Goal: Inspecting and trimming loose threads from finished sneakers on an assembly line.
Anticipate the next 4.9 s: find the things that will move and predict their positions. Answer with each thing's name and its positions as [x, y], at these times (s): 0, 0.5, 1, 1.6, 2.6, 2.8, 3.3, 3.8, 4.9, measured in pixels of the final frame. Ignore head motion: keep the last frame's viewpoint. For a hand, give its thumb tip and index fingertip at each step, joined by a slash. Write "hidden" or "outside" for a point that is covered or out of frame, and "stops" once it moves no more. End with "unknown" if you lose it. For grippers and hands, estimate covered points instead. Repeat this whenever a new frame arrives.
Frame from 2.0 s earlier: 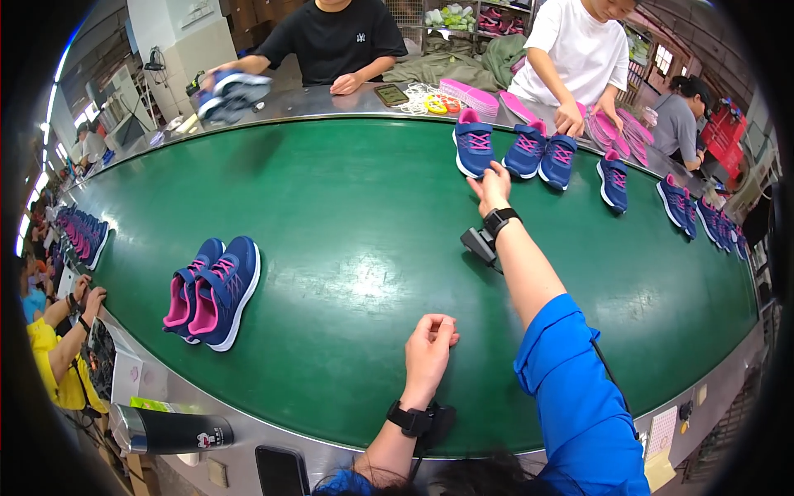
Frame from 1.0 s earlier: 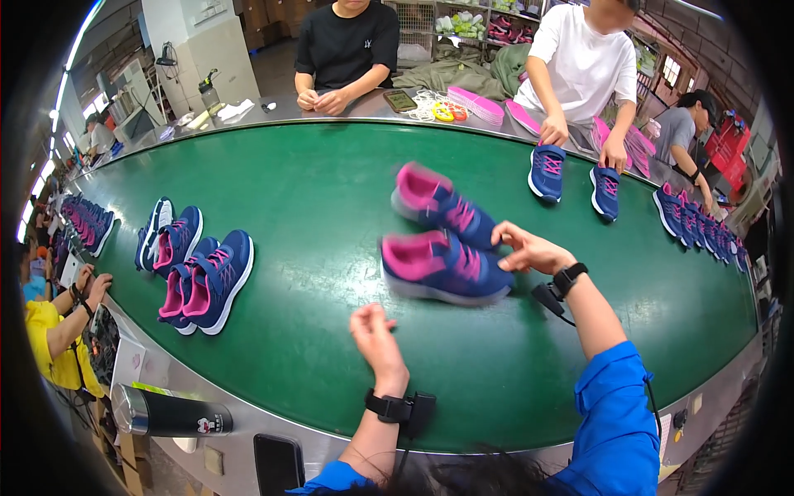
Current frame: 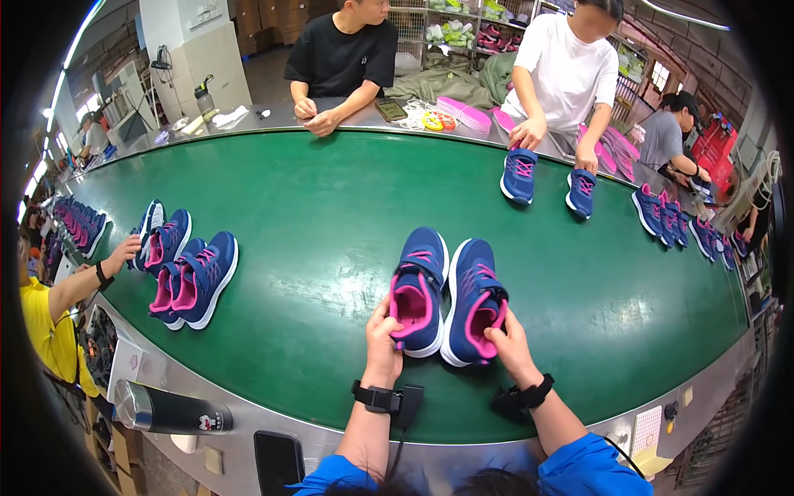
navy and pink sneaker: [473, 301] [492, 290] [494, 273] [496, 273] [479, 288] [475, 297] [459, 279] [212, 277] [212, 277]
navy and pink sneaker: [419, 290] [437, 282] [426, 269] [419, 269] [427, 285] [424, 289] [410, 274] [184, 272] [184, 272]
left hand: [402, 324]/[398, 291] [421, 331]/[429, 301] [402, 332]/[397, 285] [397, 325]/[383, 294] [372, 302]/[396, 296] [354, 304]/[373, 301] [348, 310]/[361, 306] [369, 306]/[380, 301] [396, 295]/[406, 300]
right hand: [488, 328]/[492, 300] [502, 322]/[491, 302] [504, 326]/[522, 281] [502, 323]/[526, 285] [514, 302]/[504, 295] [508, 306]/[513, 294] [409, 315]/[427, 291] [254, 370]/[242, 291] [610, 461]/[619, 456]

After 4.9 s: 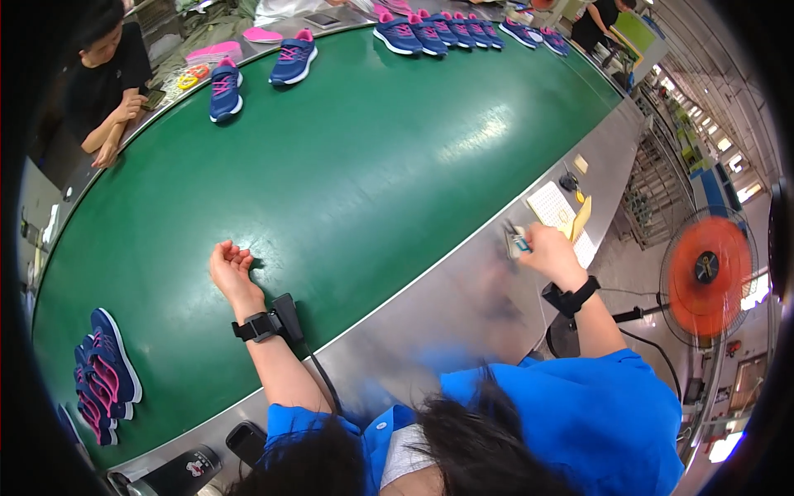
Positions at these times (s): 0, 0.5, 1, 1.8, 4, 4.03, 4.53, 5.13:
navy and pink sneaker: [225, 92] [225, 92] [225, 92] [214, 107] [271, 223] [274, 228] [312, 224] [516, 342]
navy and pink sneaker: [293, 61] [293, 61] [293, 61] [246, 81] [218, 199] [220, 204] [273, 196] [494, 313]
teal thread snips: [517, 238] [525, 215] stops
left hand: [217, 245]/[229, 243] [225, 246]/[236, 245] [243, 240]/[253, 239] [252, 240]/[261, 240] [274, 224]/[257, 208] [273, 225]/[258, 210] [261, 254]/[241, 242] [431, 378]/[418, 375]
right hand: [526, 254]/[532, 245] [342, 167]/[339, 152] [213, 129]/[218, 109] [249, 110]/[265, 91] [344, 206]/[334, 196] [355, 211]/[344, 201] [528, 238]/[531, 227] [531, 235]/[536, 222]

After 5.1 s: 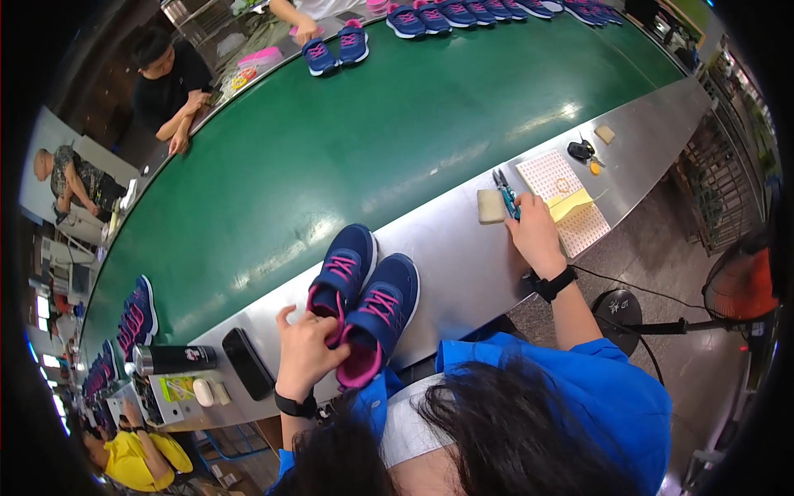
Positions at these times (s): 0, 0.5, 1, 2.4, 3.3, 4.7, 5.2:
teal thread snips: [506, 196] [518, 209] [436, 285] [416, 277] [423, 261] [415, 271] [423, 271]
right hand: [514, 217]/[522, 202] [508, 220]/[501, 201] [432, 291]/[444, 284] [429, 278]/[445, 278] [419, 273]/[439, 254] [421, 275]/[417, 264] [431, 275]/[416, 264]

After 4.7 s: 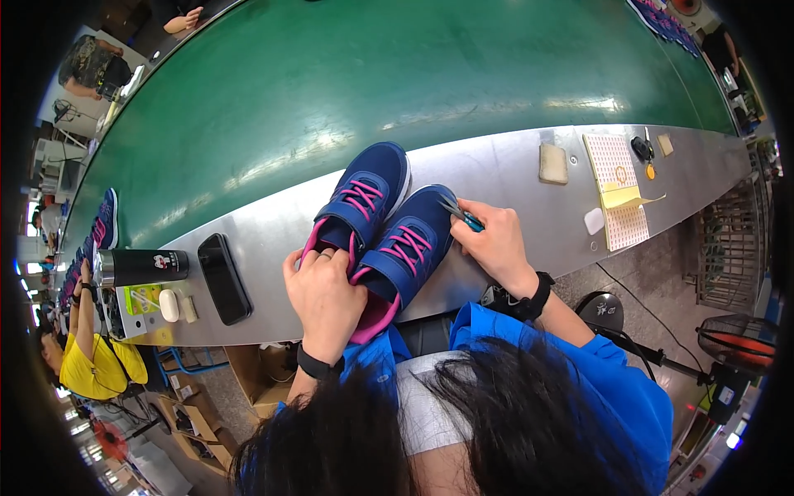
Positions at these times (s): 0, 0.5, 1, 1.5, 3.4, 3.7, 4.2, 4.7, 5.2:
navy and pink sneaker: [404, 257] [404, 256] [404, 256] [405, 267] [439, 190] [434, 198] [434, 213] [402, 224] [395, 203]
navy and pink sneaker: [361, 203] [361, 204] [361, 205] [350, 235] [339, 214] [345, 226] [356, 235] [326, 223] [334, 194]
teal thread snips: [463, 215] [472, 216] [502, 178] [512, 178] stops
right hand: [459, 220]/[455, 204] [469, 222]/[453, 204] [497, 198]/[513, 165] [412, 317]/[454, 290] [499, 237]/[492, 173] [478, 246]/[479, 195] [490, 222]/[469, 196] [466, 245]/[461, 227] [452, 247]/[449, 233]

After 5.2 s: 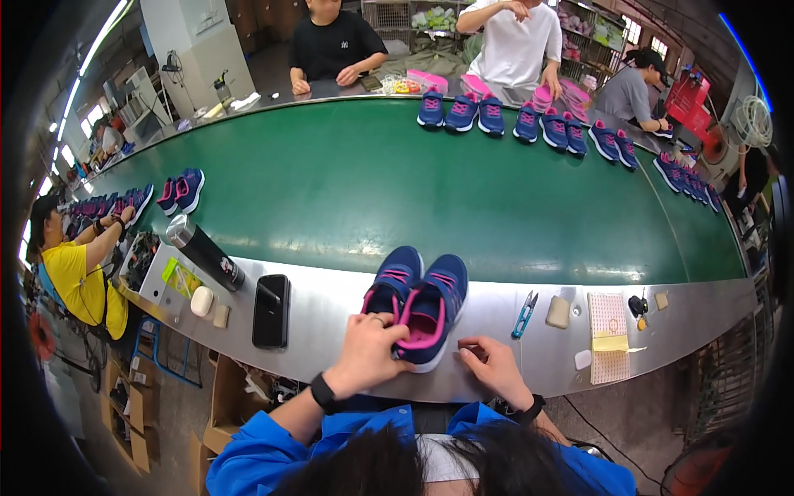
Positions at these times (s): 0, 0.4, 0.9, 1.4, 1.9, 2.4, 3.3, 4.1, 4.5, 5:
navy and pink sneaker: [432, 310] [332, 182] [315, 180] stops
navy and pink sneaker: [391, 288] [301, 167] [284, 186] stops
navy and pink sneaker: [491, 117] [491, 117] [491, 117] [491, 117] [491, 117] [491, 117] [491, 117] [461, 138] [505, 231] [496, 224]
navy and pink sneaker: [526, 123] [526, 123] [526, 123] [526, 123] [526, 123] [526, 123] [526, 123] [482, 112] [490, 179] [475, 194]
teal thread snips: [525, 315] [543, 315] [606, 322] stops
left hand: [410, 368]/[404, 337] [329, 206]/[314, 178] [473, 223]/[473, 225] [490, 221]/[494, 229] [508, 222]/[516, 233] [504, 215]/[517, 221] [511, 214]/[516, 221] [462, 199]/[463, 202] [441, 179]/[425, 173] [450, 215]/[452, 210]
right hand: [464, 353]/[465, 343] [532, 322]/[537, 313] [492, 184]/[495, 179] [472, 186]/[487, 180] [469, 181]/[487, 179] [468, 181]/[483, 175] [485, 136]/[489, 144] [482, 153]/[486, 147] [543, 196]/[544, 201] [503, 229]/[515, 228]

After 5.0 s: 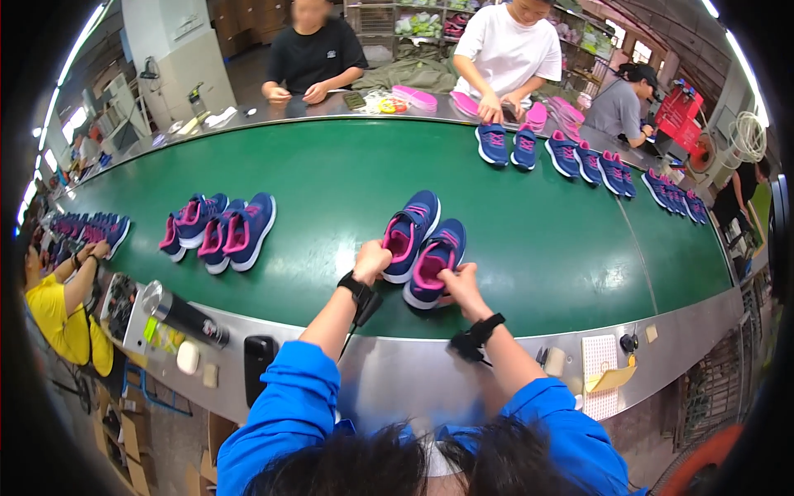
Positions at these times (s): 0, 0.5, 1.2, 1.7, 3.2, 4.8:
navy and pink sneaker: [435, 263] [448, 345] [471, 375] [467, 371] [313, 219] [313, 219]
navy and pink sneaker: [409, 234] [388, 338] [387, 384] [417, 375] [277, 219] [277, 219]
left hand: [385, 255]/[391, 248] [376, 388]/[383, 347] [369, 428]/[364, 396] [394, 421]/[394, 391] [479, 281]/[482, 279] [514, 274]/[519, 274]
right hand: [439, 271]/[456, 266] [461, 384]/[455, 346] [497, 411]/[496, 385] [500, 385]/[490, 371] [491, 279]/[485, 267] [484, 152]/[504, 149]

